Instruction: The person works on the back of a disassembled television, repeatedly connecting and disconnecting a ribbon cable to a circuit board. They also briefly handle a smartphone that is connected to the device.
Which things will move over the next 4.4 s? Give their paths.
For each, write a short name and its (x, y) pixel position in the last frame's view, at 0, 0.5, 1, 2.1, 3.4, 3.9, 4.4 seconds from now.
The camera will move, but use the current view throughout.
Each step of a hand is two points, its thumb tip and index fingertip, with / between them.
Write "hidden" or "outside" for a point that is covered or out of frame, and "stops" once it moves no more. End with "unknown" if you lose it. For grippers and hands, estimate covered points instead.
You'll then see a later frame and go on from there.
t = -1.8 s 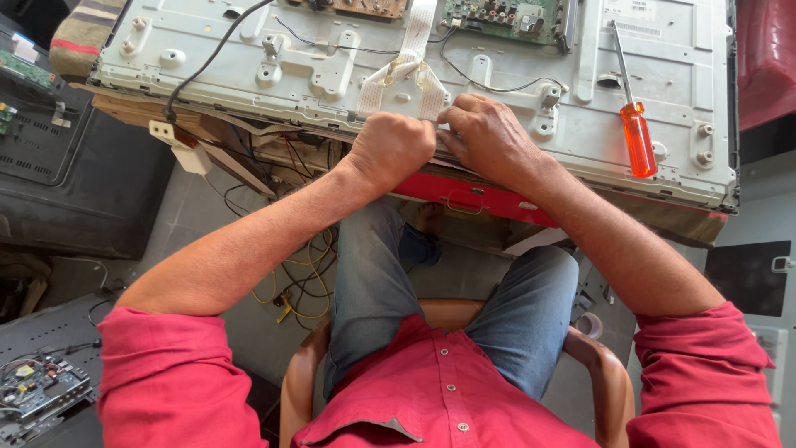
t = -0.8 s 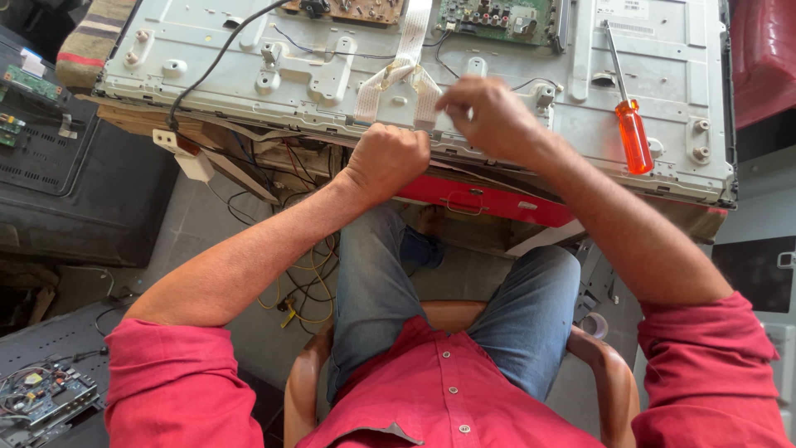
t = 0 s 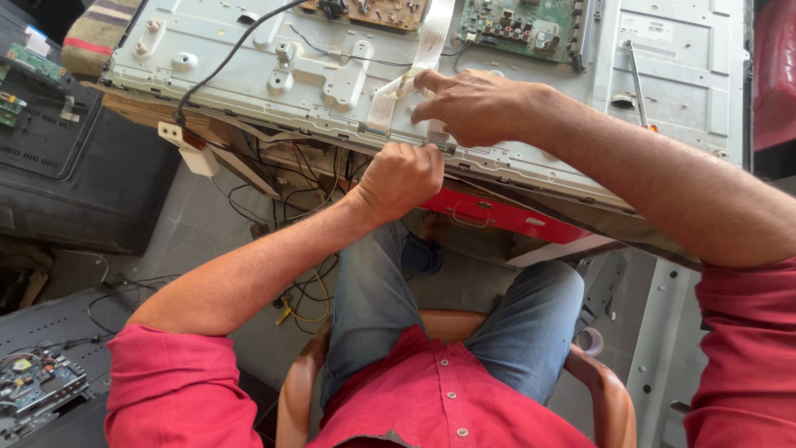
left hand: (422, 160)/(413, 165) (425, 168)/(417, 170) (442, 202)/(450, 165) (427, 151)/(427, 133) (426, 161)/(436, 140) stops
right hand: (462, 123)/(413, 126) (458, 133)/(441, 129) (457, 139)/(464, 135) (441, 107)/(442, 103) (444, 114)/(445, 112) (445, 116)/(444, 115) (446, 115)/(445, 120)

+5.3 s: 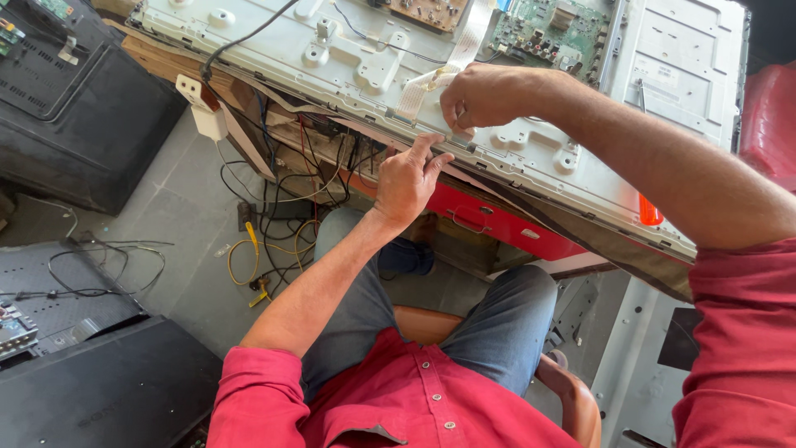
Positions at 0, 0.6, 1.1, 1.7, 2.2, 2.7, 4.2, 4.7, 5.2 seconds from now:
white Y-shaped ribbon cable: (450, 71) (451, 69) (450, 73) (450, 75) (452, 74) (453, 72) (462, 94) stops
left hand: (449, 157)/(442, 135) (448, 159)/(450, 138) (448, 160)/(449, 140) (452, 144)/(452, 138) (462, 112)/(455, 124) (463, 113)/(456, 125) (477, 144)/(469, 155) (473, 147)/(466, 158) (470, 142)/(465, 152)
right hand: (459, 126)/(457, 131) (462, 120)/(460, 130) (460, 126)/(457, 127) (458, 128)/(451, 127) (489, 116)/(486, 113) (486, 84)/(485, 88) outside outside (501, 14)/(513, 25)

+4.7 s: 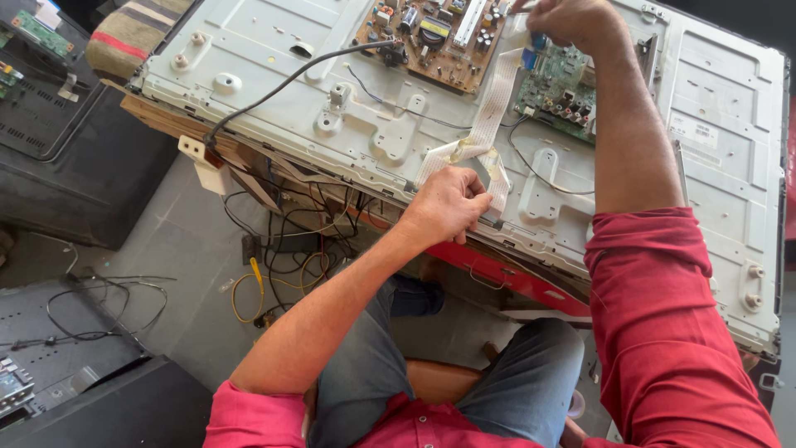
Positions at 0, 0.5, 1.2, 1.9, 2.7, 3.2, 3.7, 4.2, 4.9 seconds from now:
white Y-shaped ribbon cable: (478, 146) (475, 142) (476, 118) stops
left hand: (491, 196)/(482, 205) (486, 187)/(481, 196) (480, 160)/(480, 164) (478, 159)/(477, 165) (476, 160)/(476, 162) (477, 162)/(475, 167) (483, 162)/(476, 169) (484, 171)/(478, 170) (478, 169)/(475, 171)
right hand: (511, 21)/(502, 10) (519, 55)/(532, 65) (497, 158)/(501, 159) (497, 156)/(503, 159) (494, 158)/(504, 161) (493, 166)/(504, 173) (494, 169)/(505, 175) (494, 176)/(504, 183) (491, 176)/(501, 184)

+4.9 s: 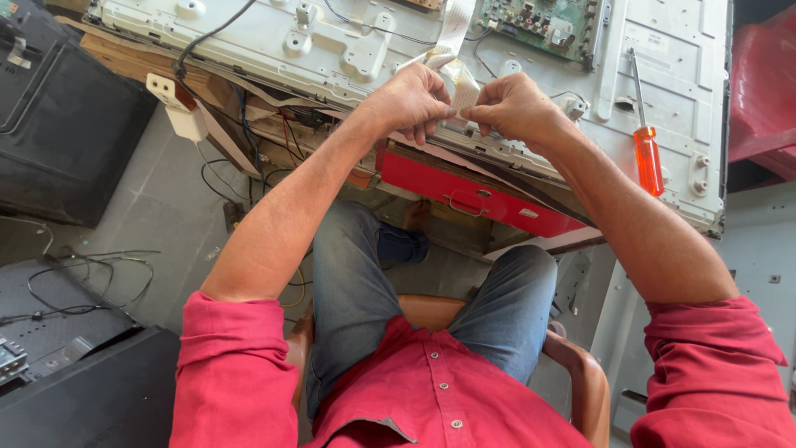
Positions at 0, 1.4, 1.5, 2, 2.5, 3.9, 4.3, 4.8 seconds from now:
left hand: (450, 109)/(447, 112) (458, 109)/(455, 112) (459, 108)/(455, 112) (458, 109)/(452, 114) (457, 106)/(449, 111) (337, 65)/(341, 64) (388, 110)/(388, 106) (388, 113)/(390, 108)
right hand: (463, 114)/(473, 122) (467, 130)/(481, 127) (467, 130)/(481, 128) (467, 128)/(479, 132) (490, 107)/(490, 112) (474, 127)/(467, 122) (490, 118)/(481, 118) (488, 120)/(480, 121)

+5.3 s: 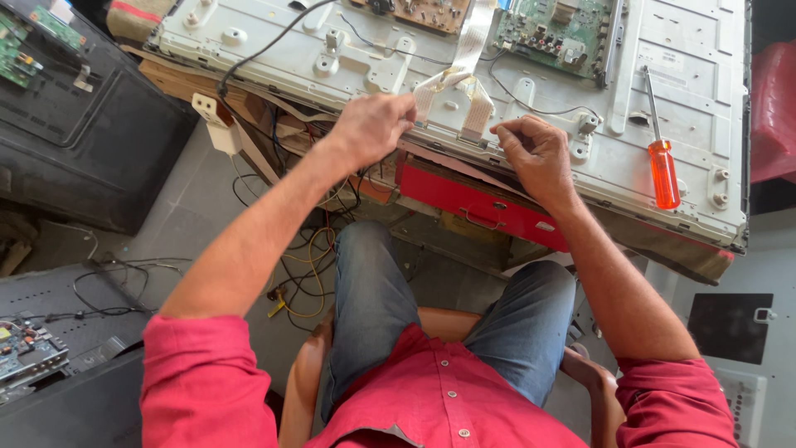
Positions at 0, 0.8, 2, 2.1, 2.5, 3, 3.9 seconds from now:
white Y-shaped ribbon cable: (459, 75) (464, 76) (464, 76) (464, 76) (472, 79) stops
left hand: (409, 126)/(408, 123) (411, 140)/(409, 120) (424, 140)/(424, 118) (423, 132)/(424, 115) (448, 96)/(438, 90) (453, 110)/(440, 98) (444, 96)/(440, 90)
right hand: (503, 131)/(497, 131) outside (531, 1)/outside outside (522, 1)/(521, 12) (488, 17)/(497, 26) (495, 72)/(504, 77)

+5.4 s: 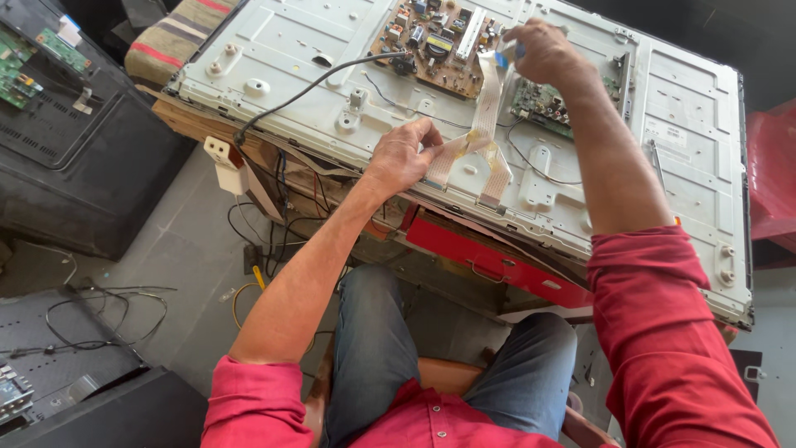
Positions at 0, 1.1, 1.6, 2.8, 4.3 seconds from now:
white Y-shaped ribbon cable: (480, 137) (478, 134) (474, 120) (480, 131) (484, 139)
left hand: (440, 149)/(436, 144) (439, 143)/(437, 137) (444, 138)/(443, 132) (430, 184)/(428, 174) (427, 185)/(420, 172)
right hand: (509, 65)/(490, 34) (493, 166)/(490, 160) (451, 155)/(444, 121) (441, 173)/(437, 163) (439, 169)/(436, 165)

